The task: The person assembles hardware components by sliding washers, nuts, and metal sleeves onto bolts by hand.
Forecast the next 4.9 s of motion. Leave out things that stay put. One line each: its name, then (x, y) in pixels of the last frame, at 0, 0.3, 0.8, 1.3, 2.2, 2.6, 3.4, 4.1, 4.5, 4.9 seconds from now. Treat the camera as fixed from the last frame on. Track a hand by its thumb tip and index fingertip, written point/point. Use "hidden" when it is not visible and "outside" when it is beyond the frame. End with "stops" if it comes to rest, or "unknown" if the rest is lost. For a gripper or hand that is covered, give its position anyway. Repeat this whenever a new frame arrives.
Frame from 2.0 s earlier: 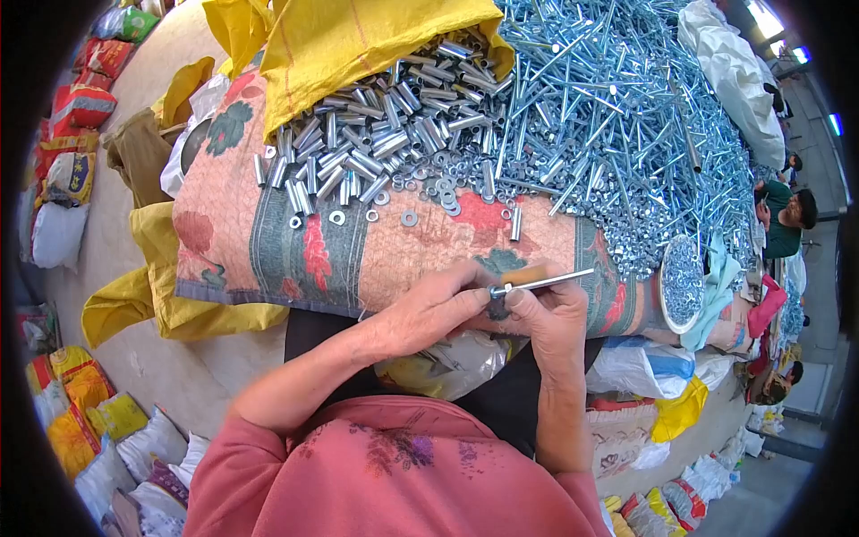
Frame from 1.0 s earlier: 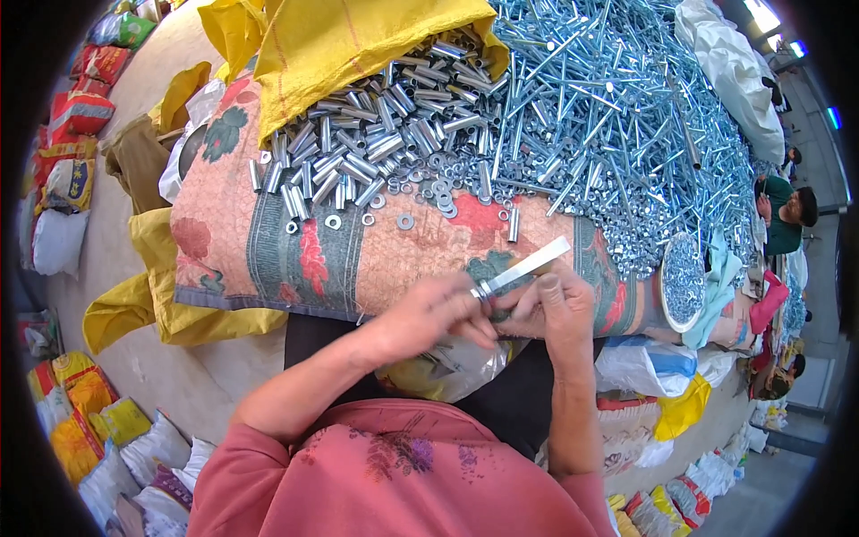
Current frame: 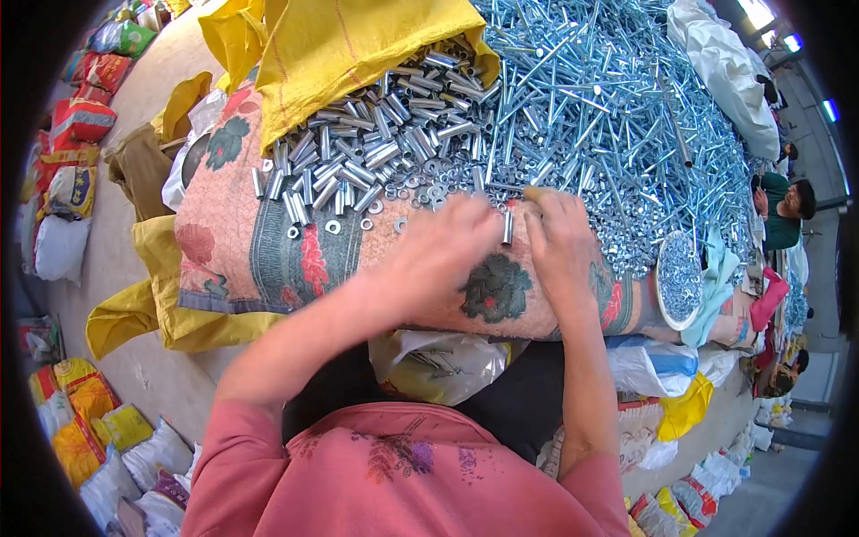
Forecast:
long steel bolt: (517, 189) (511, 190) (516, 184) (483, 227) (511, 185) (499, 167) (492, 247) (514, 291) (510, 278) (510, 277)
short metal sleeve: (478, 179) (464, 187) (440, 200) (447, 213) hidden hidden hidden hidden hidden hidden
small steel washer: hidden hidden hidden hidden hidden (510, 222) (536, 244) (483, 296) hidden hidden
left hand: (474, 249)/(479, 238) (462, 192)/(470, 183) (435, 187)/(438, 192) (450, 208)/(445, 205) (477, 208)/(470, 204) (480, 197)/(466, 195) (460, 270)/(471, 252) (480, 294)/(490, 276) (486, 296)/(480, 305) (489, 295)/(482, 306)
right hand: (532, 215)/(533, 195) (530, 198)/(529, 190) (541, 197)/(536, 189) (513, 241)/(504, 227) (506, 215)/(511, 208) (518, 212)/(517, 208) (546, 238)/(542, 237) (540, 295)/(496, 273) (603, 239)/(609, 234) (600, 247)/(603, 248)

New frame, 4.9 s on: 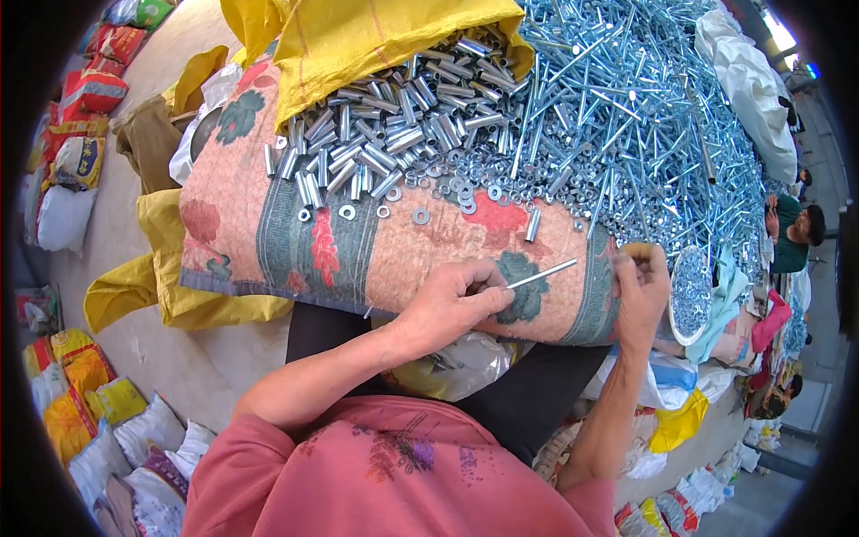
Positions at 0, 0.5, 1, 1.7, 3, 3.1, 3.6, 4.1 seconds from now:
long steel bolt: (530, 279) (523, 304) (565, 287) (559, 288) hidden hidden hidden hidden
long steel bolt: hidden hidden (601, 206) (601, 206) (600, 201) (603, 219) (607, 274) (576, 285)
short metal sleeve: hidden hidden hidden hidden hidden (524, 211) (522, 273) (514, 269)
small hex nut: hidden (565, 296) (536, 291) (526, 294) hidden hidden hidden hidden
left hand: (507, 296)/(498, 306) (505, 318)/(497, 323) (519, 291)/(512, 313) (511, 294)/(504, 319) (527, 223)/(529, 202) (524, 217)/(519, 213) (520, 284)/(523, 274) (507, 271)/(511, 268)
right hand: (620, 256)/(622, 258) (564, 295)/(570, 285) (545, 286)/(543, 277) (583, 277)/(563, 257) (590, 223)/(605, 212) (599, 248)/(606, 223) (575, 273)/(576, 260) (601, 286)/(570, 267)

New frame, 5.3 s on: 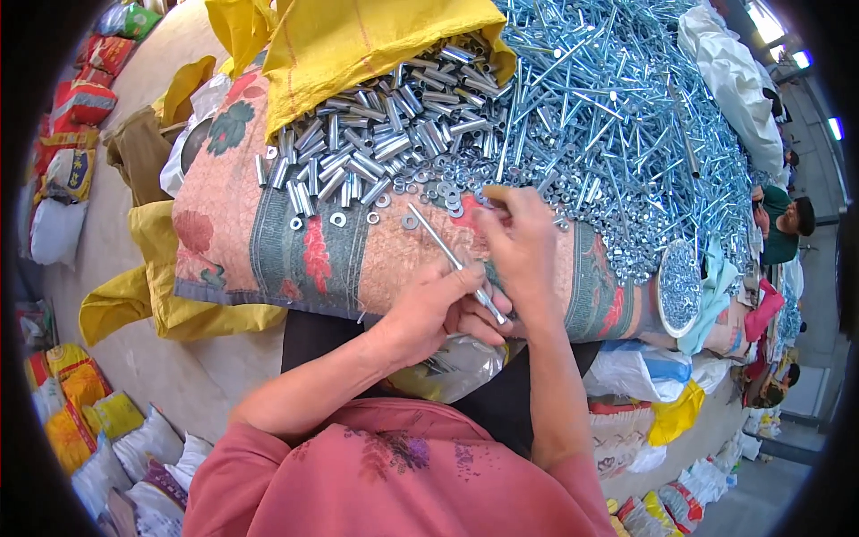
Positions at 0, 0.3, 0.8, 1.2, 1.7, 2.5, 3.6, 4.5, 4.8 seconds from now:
long steel bolt: (455, 260) (448, 233) (484, 243) (478, 252) (493, 273) (502, 301) (502, 319) (509, 303) (497, 292)
short metal sleeve: (487, 303) (444, 266) hidden hidden hidden hidden hidden hidden hidden
small hex nut: hidden hidden hidden hidden hidden hidden hidden (565, 225) (556, 243)
left hand: (477, 263)/(486, 284) (465, 268)/(476, 267) (461, 268)/(479, 270) (459, 276)/(472, 277) (471, 297)/(473, 294) (488, 305)/(496, 321) (473, 322)/(483, 315) (485, 324)/(496, 316) (473, 306)/(473, 317)
right hand: (492, 211)/(498, 193) (489, 201)/(495, 196) (526, 211)/(527, 206) (520, 207)/(525, 202) (537, 231)/(531, 231) (551, 263)/(549, 256) (540, 308)/(543, 293) (564, 236)/(575, 220) (568, 233)/(575, 224)

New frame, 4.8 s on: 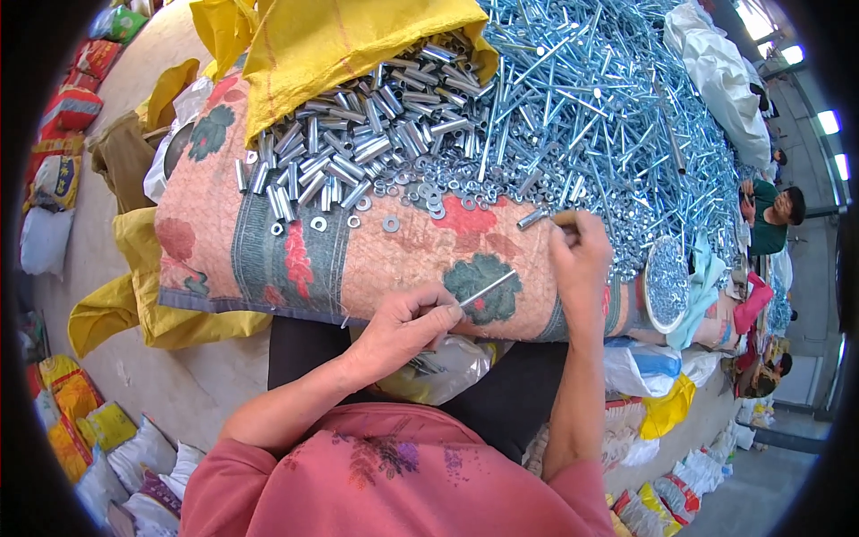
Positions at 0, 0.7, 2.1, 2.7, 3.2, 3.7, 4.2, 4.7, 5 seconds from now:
long steel bolt: (479, 294) (516, 300) (507, 279) (497, 338) hidden hidden hidden hidden hidden
long steel bolt: hidden hidden hidden hidden hidden (565, 240) (536, 269) (504, 333) (482, 332)
short metal sleeve: hidden hidden hidden hidden hidden hidden (411, 258) (412, 266) (420, 275)
small hex nut: (539, 241) (504, 301) (479, 294) hidden hidden hidden hidden hidden hidden
left hand: (456, 308)/(457, 319) (466, 300)/(467, 296) (459, 294)/(457, 319) (452, 371)/(446, 352) (325, 184)/(315, 174) (349, 191)/(339, 177) (412, 269)/(418, 244) (407, 264)/(412, 252) (415, 273)/(418, 263)
right hand: (552, 232)/(559, 222) (508, 307)/(509, 290) (518, 288)/(499, 270) (529, 306)/(519, 294) (611, 197)/(610, 187) (569, 241)/(560, 227) (569, 268)/(518, 249) (517, 341)/(480, 298) (475, 345)/(464, 294)

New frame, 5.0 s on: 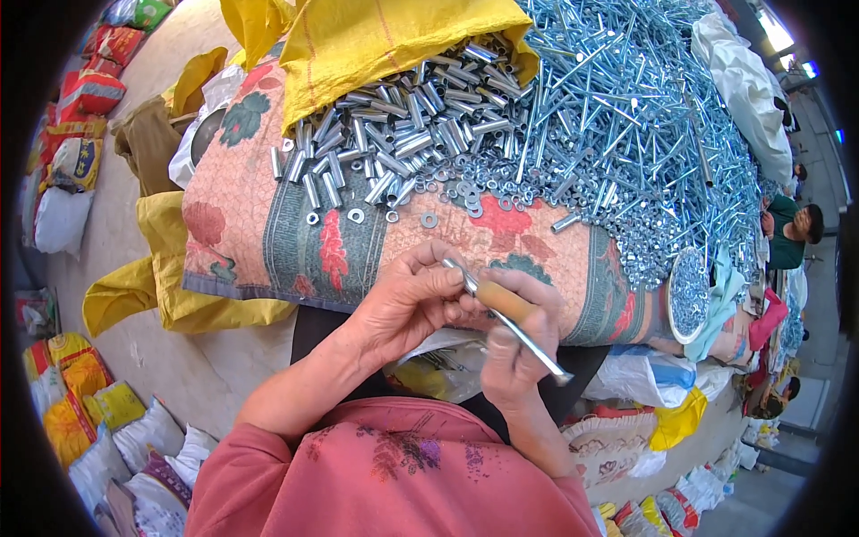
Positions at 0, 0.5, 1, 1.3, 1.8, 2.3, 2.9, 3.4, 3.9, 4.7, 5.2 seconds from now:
long steel bolt: (517, 332) (425, 240) (493, 199) (486, 186) (497, 205) (506, 272) (508, 284) (493, 323) (519, 294) (490, 280) (471, 294)
short metal sleeve: (458, 273) (446, 293) (452, 239) (454, 210) hidden hidden hidden hidden (475, 307) hidden hidden
small steel washer: hidden hidden hidden hidden (518, 229) (551, 253) (553, 263) (538, 315) (487, 305) hidden hidden
left hand: (453, 270)/(456, 261) (455, 272)/(458, 266) (437, 200)/(436, 198) (468, 218)/(456, 212) (476, 247)/(477, 245) (467, 291)/(481, 280) (479, 305)/(492, 311) (468, 333)/(479, 344) (489, 316)/(495, 303) (474, 306)/(472, 326) (453, 322)/(457, 332)
right hand: (512, 344)/(502, 293) (492, 246)/(492, 226) (501, 208)/(504, 206) (481, 227)/(477, 216) (518, 230)/(519, 226) (552, 252)/(549, 248) (556, 281)/(566, 264) (543, 315)/(555, 303) (525, 311)/(531, 278) (592, 225)/(596, 220) (600, 223)/(607, 222)

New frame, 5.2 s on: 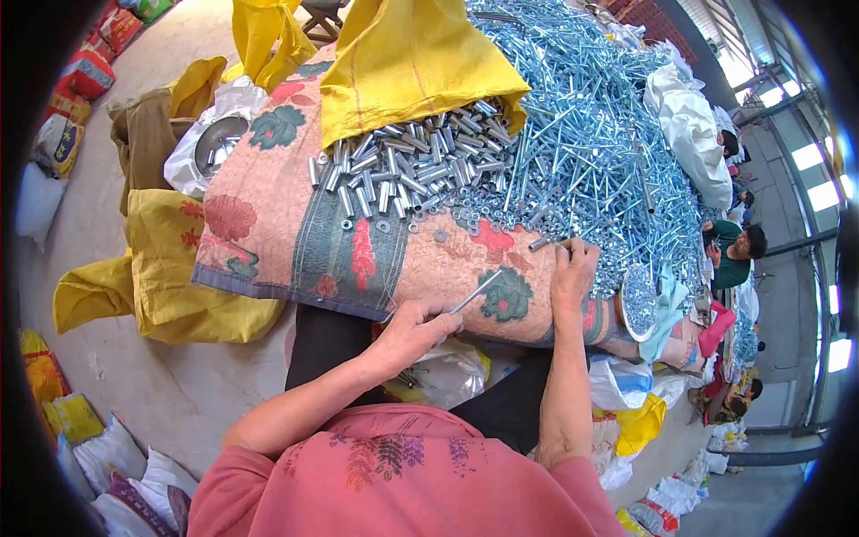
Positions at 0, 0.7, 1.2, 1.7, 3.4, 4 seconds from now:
long steel bolt: (472, 295) (502, 318) (532, 321) (520, 312) hidden hidden
small hex nut: hidden (536, 308) (543, 319) (493, 319) hidden hidden
left hand: (460, 317)/(459, 329) (484, 331)/(477, 333) (506, 322)/(500, 324) (480, 323)/(478, 325) (430, 205)/(432, 198) (427, 217)/(432, 202)
right hand: (564, 246)/(569, 245) (535, 310)/(541, 303) (542, 323)/(546, 307) (504, 315)/(504, 308) (566, 251)/(570, 242) (579, 241)/(582, 225)

